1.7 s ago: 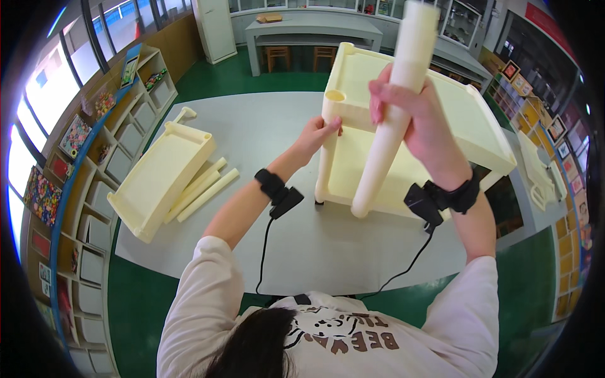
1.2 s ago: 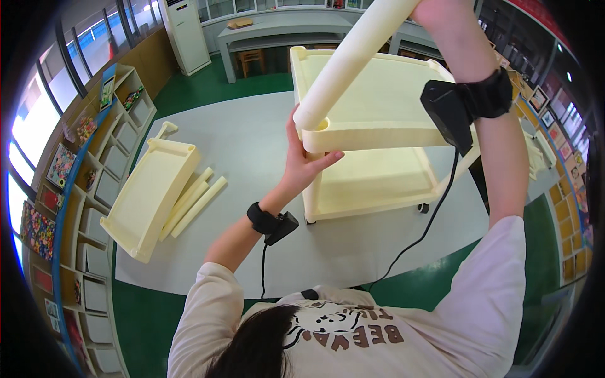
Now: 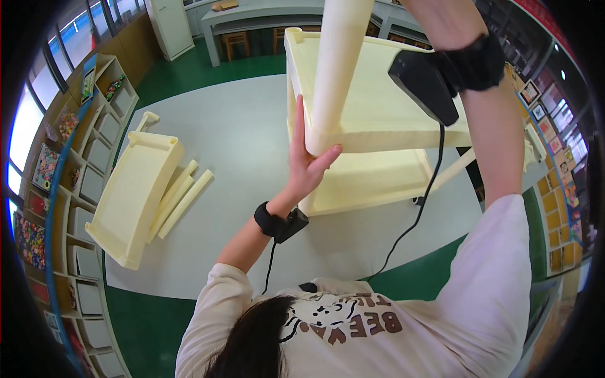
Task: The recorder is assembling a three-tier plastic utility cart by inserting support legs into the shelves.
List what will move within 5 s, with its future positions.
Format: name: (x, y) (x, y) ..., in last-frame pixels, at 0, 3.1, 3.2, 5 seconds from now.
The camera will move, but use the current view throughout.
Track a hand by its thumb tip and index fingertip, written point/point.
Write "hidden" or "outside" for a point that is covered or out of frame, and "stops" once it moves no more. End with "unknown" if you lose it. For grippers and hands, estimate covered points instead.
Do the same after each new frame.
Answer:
cream two-tier wheeled plastic cart: (376, 118) (392, 144) (392, 144) (425, 145)
cream plastic leg tube: (340, 52) (338, 69) (338, 69) (251, 50)
cream plastic leg tube: (185, 204) (228, 217) (231, 223) (499, 111)
left hand: (337, 143)/(299, 94) (196, 235)/(198, 228) (197, 240)/(200, 231) (243, 166)/(235, 159)
right hand: outside (417, 262)/(429, 254) (390, 276)/(393, 273) (576, 91)/(571, 87)

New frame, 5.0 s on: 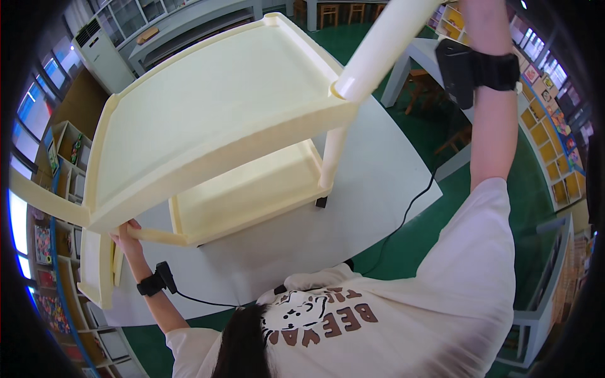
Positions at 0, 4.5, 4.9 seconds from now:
cream two-tier wheeled plastic cart: (232, 142) (240, 148) (193, 168)
cream plastic leg tube: (40, 198) (48, 186) (38, 187)
cream plastic leg tube: (389, 38) hidden (411, 22)
left hand: (122, 213)/(119, 209) (134, 216)/(135, 214) (145, 213)/(145, 211)

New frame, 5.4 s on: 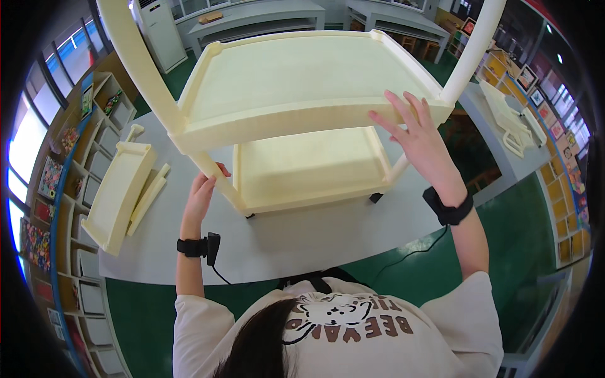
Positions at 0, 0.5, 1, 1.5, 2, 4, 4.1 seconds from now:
cream two-tier wheeled plastic cart: (307, 113) (257, 100) (225, 101) (218, 114) (252, 118) (298, 95) (298, 95)
cream plastic leg tube: (135, 59) (169, 75) (187, 72) (251, 39) (381, 44) (393, 13) (393, 13)
cream plastic leg tube: (475, 47) outside (290, 5) outside outside outside outside
cream plastic leg tube: (147, 205) (147, 205) (147, 205) (147, 205) (147, 205) (156, 185) (157, 183)
left hand: (218, 176)/(223, 169) (236, 196)/(238, 170) (157, 175)/(147, 163) (158, 184)/(155, 175) (162, 198)/(159, 193) (155, 191)/(150, 178) (155, 189)/(149, 174)
right hand: (404, 131)/(374, 106) (349, 56)/(333, 42) (235, 175)/(241, 141) (259, 153)/(261, 132) (314, 135)/(318, 136) (400, 121)/(412, 113) (394, 123)/(408, 113)

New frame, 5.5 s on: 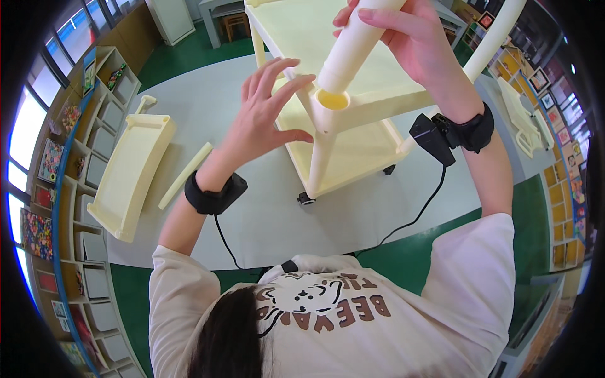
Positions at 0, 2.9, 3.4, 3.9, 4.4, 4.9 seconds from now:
cream two-tier wheeled plastic cart: (354, 80) (342, 89) (344, 84) (336, 83) (339, 79) (335, 85)
cream plastic leg tube: (496, 36) hidden (457, 46) (462, 33) (467, 32) (474, 12)
cream plastic leg tube: (359, 36) hidden hidden hidden (497, 85) (524, 62)
left hand: (303, 128)/(310, 73) (336, 113)/(327, 87) (389, 118)/(373, 106) (393, 123)/(379, 106) (393, 124)/(377, 105) (385, 127)/(372, 106)

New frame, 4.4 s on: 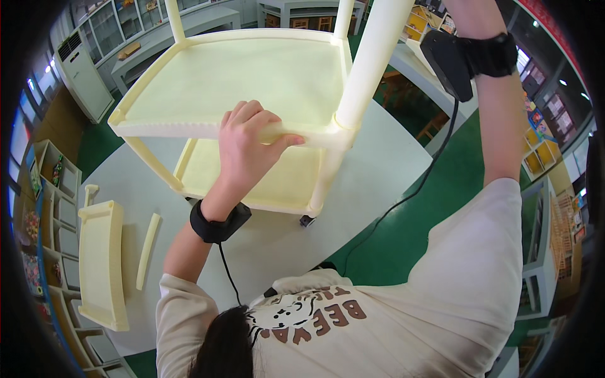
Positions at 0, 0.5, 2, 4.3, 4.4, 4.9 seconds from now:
cream two-tier wheeled plastic cart: (251, 109) (243, 113) (251, 110) (241, 116) (230, 118) (197, 136)
cream plastic leg tube: (344, 17) outside (336, 24) (335, 33) (332, 25) (300, 10)
cream plastic leg tube: (174, 19) (165, 3) (173, 27) (167, 35) (163, 32) (124, 55)
cream plastic leg tube: (375, 55) (374, 15) (359, 58) hidden (365, 66) (340, 41)

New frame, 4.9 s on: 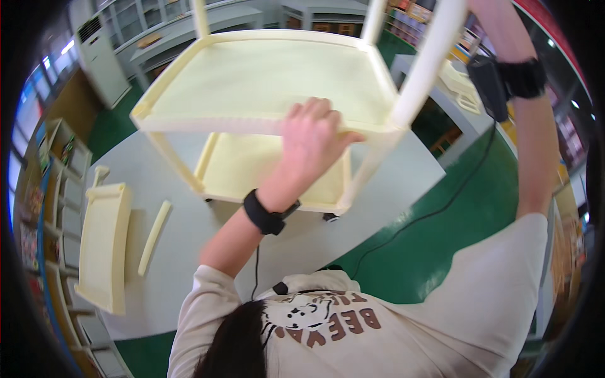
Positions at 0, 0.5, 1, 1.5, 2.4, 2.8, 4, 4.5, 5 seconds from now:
cream two-tier wheeled plastic cart: (274, 109) (268, 120) (260, 116) (248, 121) (259, 124) (259, 124) (259, 124) (251, 130) (255, 132)
cream plastic leg tube: (375, 19) (379, 4) (352, 6) (294, 1) (269, 1) (269, 1) hidden hidden (282, 3)
cream plastic leg tube: (199, 17) (198, 19) (194, 38) (144, 72) (133, 72) (133, 72) hidden (130, 90) (128, 86)
cream plastic leg tube: (432, 55) (443, 46) (432, 53) (420, 23) (409, 6) (409, 6) (409, 6) outside (421, 1)
cream plastic leg tube: (154, 237) (154, 237) (154, 237) (154, 237) (164, 235) (135, 211) (113, 260) (85, 237) (91, 219)
left hand: (358, 135)/(337, 126) (182, 106)/(149, 86) (170, 134)/(151, 114) (179, 176)/(153, 156) (166, 246)/(158, 233) (149, 236)/(140, 231) (103, 224)/(67, 215) (179, 205)/(154, 175) (155, 203)/(200, 194)
right hand: outside outside (446, 38)/(449, 35) (423, 16)/(424, 16) (446, 28)/(456, 18) (392, 48)/(391, 15) (50, 195)/(61, 163) (56, 68)/(73, 64) (83, 67)/(95, 61)

